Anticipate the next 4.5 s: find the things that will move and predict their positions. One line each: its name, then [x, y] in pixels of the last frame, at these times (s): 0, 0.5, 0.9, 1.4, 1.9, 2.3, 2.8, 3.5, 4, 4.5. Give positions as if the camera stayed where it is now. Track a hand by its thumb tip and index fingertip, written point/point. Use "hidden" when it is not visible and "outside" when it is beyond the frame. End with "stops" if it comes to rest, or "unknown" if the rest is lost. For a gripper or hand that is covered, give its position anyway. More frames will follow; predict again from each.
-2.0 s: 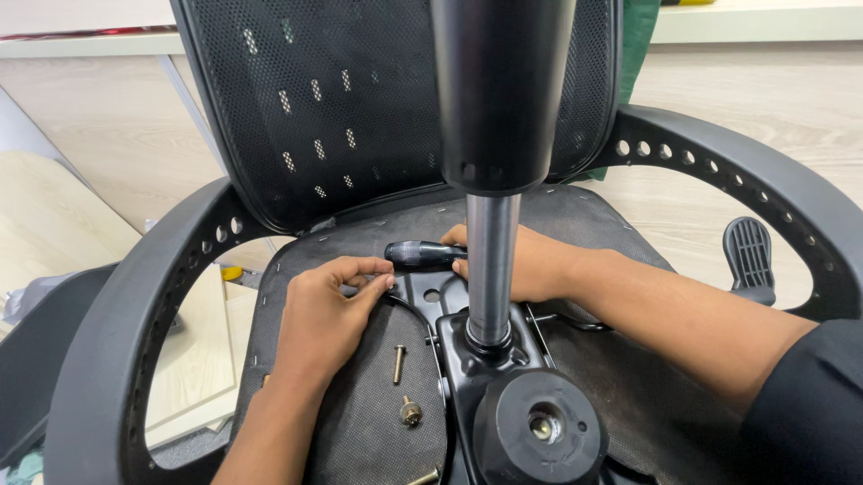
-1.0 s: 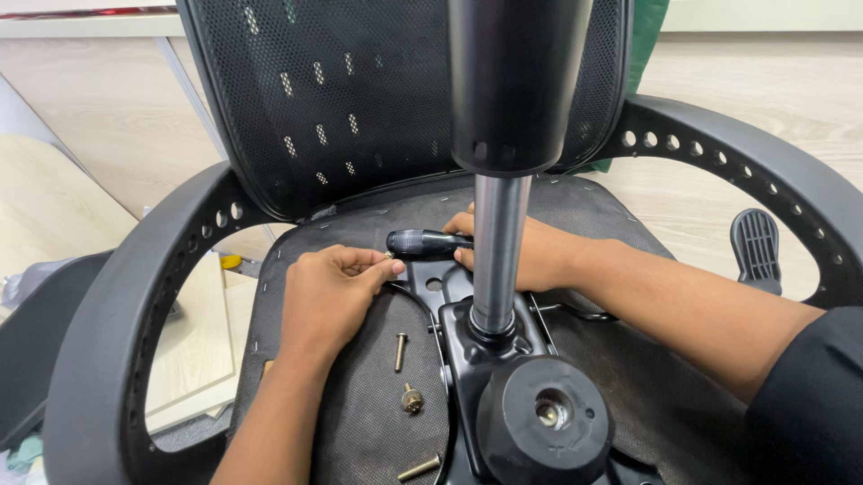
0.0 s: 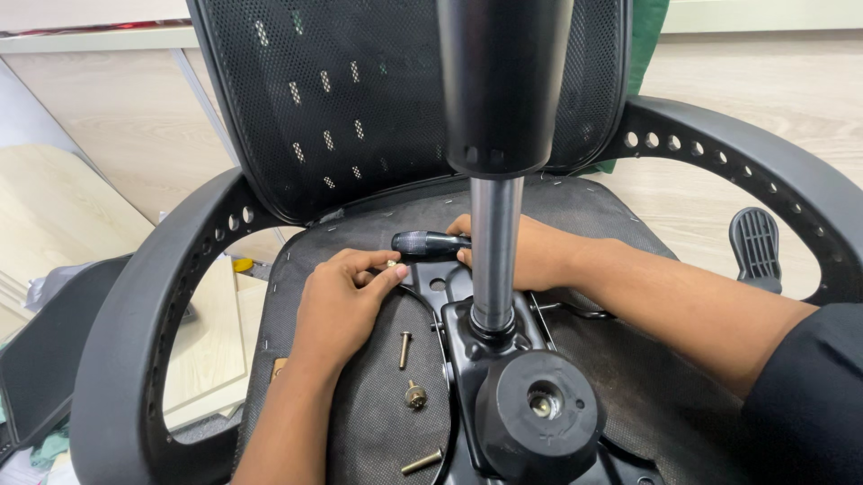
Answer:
left hand: [401, 271]/[394, 258] [404, 263]/[387, 263] [395, 264]/[398, 256] [402, 262]/[385, 276] [395, 261]/[372, 268] [393, 263]/[393, 255] [408, 270]/[387, 264] stops

